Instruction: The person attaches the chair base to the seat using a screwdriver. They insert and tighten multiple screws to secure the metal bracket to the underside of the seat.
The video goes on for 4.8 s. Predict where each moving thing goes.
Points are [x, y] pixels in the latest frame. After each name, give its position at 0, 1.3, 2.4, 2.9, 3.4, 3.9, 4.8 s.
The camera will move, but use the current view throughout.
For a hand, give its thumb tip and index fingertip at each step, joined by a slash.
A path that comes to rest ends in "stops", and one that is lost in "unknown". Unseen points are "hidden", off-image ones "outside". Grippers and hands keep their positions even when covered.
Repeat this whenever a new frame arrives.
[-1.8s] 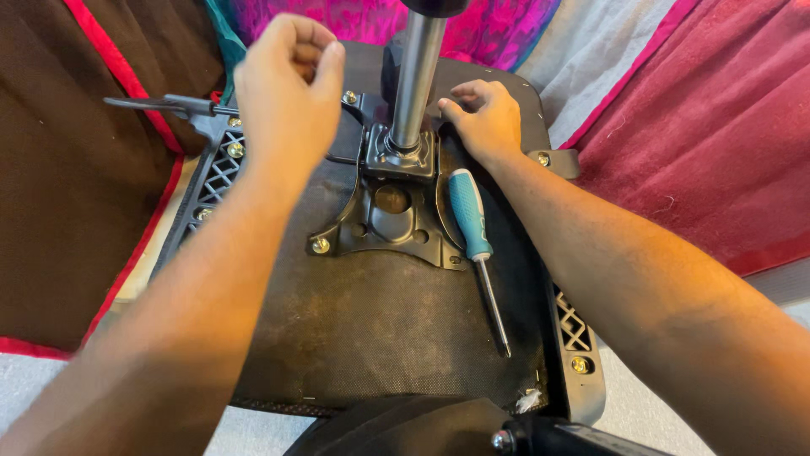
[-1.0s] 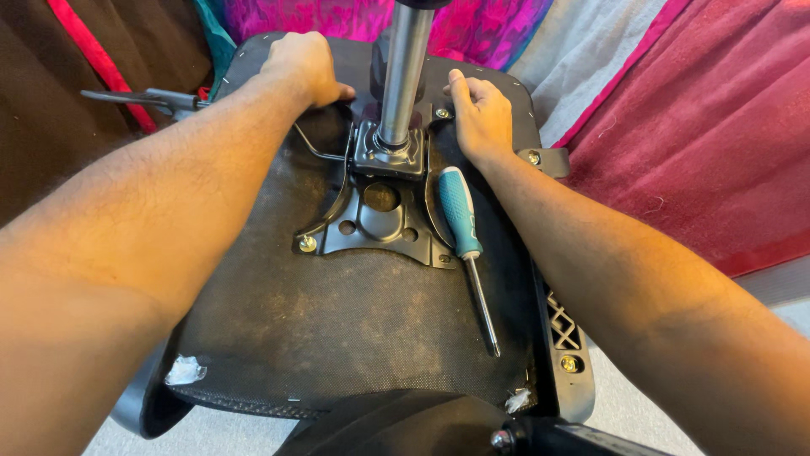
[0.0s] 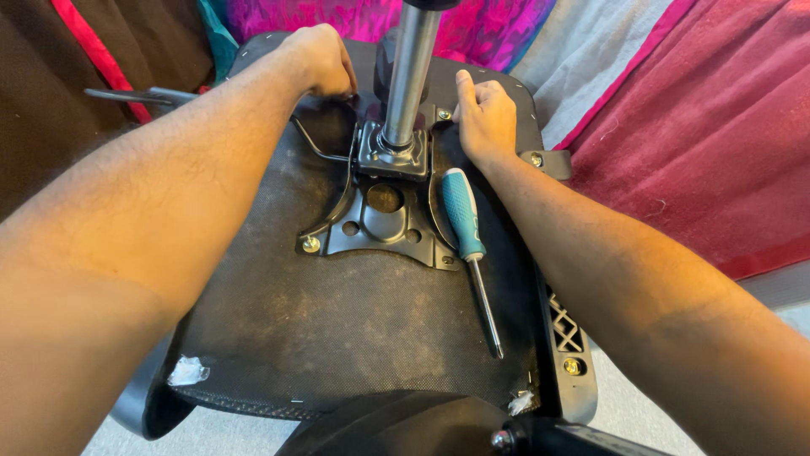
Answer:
brass screw: [349, 96] hidden [338, 98] [334, 96] [329, 94] [336, 147] [336, 147]
brass screw: [444, 114] [444, 114] [434, 112] [429, 104] [431, 109] [437, 160] [437, 160]
left hand: [333, 84]/[343, 76] [343, 82]/[339, 68] [328, 93]/[316, 66] [325, 91]/[323, 77] [319, 95]/[327, 86] [183, 154]/[178, 153] [296, 192]/[296, 178]
right hand: [454, 76]/[454, 110] [458, 71]/[461, 101] [441, 102]/[443, 108] [437, 105]/[447, 106] [441, 103]/[444, 107] [470, 161]/[470, 155] [466, 291]/[494, 234]

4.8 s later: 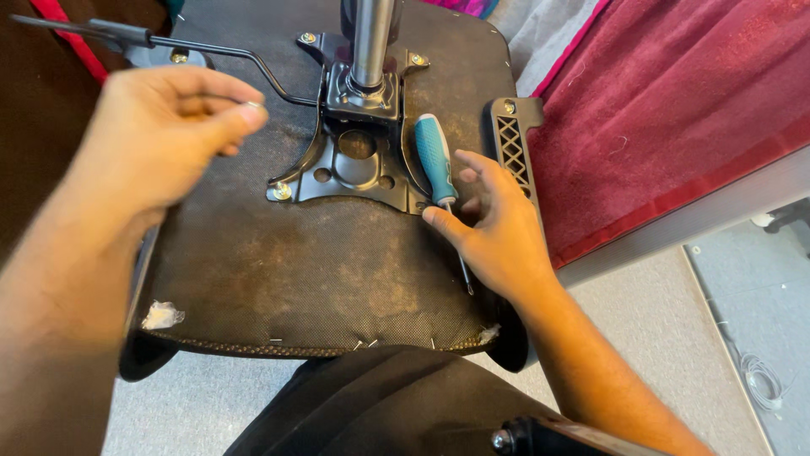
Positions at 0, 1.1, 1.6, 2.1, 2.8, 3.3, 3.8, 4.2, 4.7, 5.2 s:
teal-handled screwdriver: [442, 185] [468, 170] [464, 164] stops
brass screw: [254, 108] [419, 209] [417, 208] [415, 202] [419, 204] [419, 210] [422, 212] [419, 210] stops
left hand: [255, 116]/[254, 104] [413, 198]/[410, 198] [287, 173]/[274, 166] [280, 195]/[280, 178] [284, 197]/[271, 183] [278, 199]/[275, 180] [289, 195]/[268, 184] [285, 197]/[269, 189] [286, 200]/[266, 186] [282, 202]/[275, 187]
right hand: [436, 216]/[461, 159] [461, 197]/[466, 175] [417, 209]/[419, 194] [410, 211]/[417, 193] [415, 211]/[421, 196] [412, 213]/[425, 209] [412, 218]/[432, 209] [410, 217]/[429, 206] [408, 219]/[421, 208] [408, 209]/[418, 205]

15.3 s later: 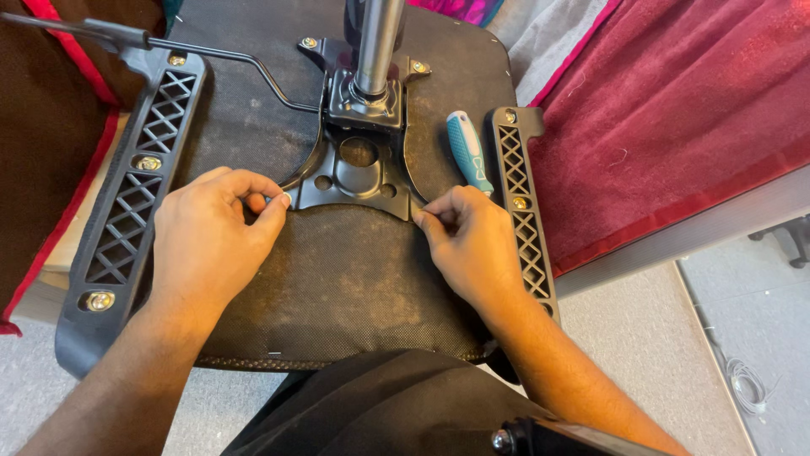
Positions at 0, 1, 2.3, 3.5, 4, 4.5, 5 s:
teal-handled screwdriver: [475, 172] [475, 171] [456, 104] [453, 118] [461, 127] [441, 131] [457, 128]
brass screw: [285, 198] [278, 194] [261, 201] stops
left hand: [285, 199]/[273, 195] [277, 197]/[266, 192] [420, 194]/[419, 178] [413, 197]/[410, 190] [422, 199]/[422, 186] stops
right hand: [420, 216]/[433, 217] [458, 192]/[482, 150] [447, 118]/[461, 72] [444, 137]/[454, 95] [427, 144]/[484, 85] [416, 171]/[433, 124] [430, 162]/[447, 119]

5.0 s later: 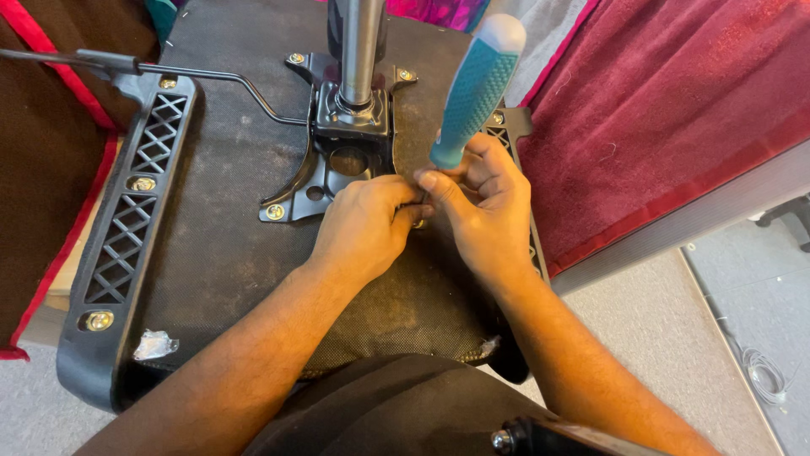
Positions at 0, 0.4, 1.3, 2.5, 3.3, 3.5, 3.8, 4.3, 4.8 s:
teal-handled screwdriver: [452, 142] [453, 141] [480, 147] [450, 138] [276, 111] [269, 111] [281, 114] [247, 117] [255, 124]
left hand: [422, 209]/[424, 202] [429, 213]/[419, 204] [426, 210]/[424, 202] [435, 200]/[431, 196] [284, 170]/[290, 157] [279, 170]/[282, 156] [276, 175]/[280, 162] [274, 176]/[274, 166] [276, 185]/[274, 168]
right hand: [428, 174]/[443, 135] [424, 159]/[432, 134] [427, 146]/[460, 120] [432, 153]/[459, 119] [269, 127]/[272, 74] [257, 129]/[262, 72] [245, 138]/[284, 85] [232, 152]/[247, 55] [216, 150]/[229, 101]

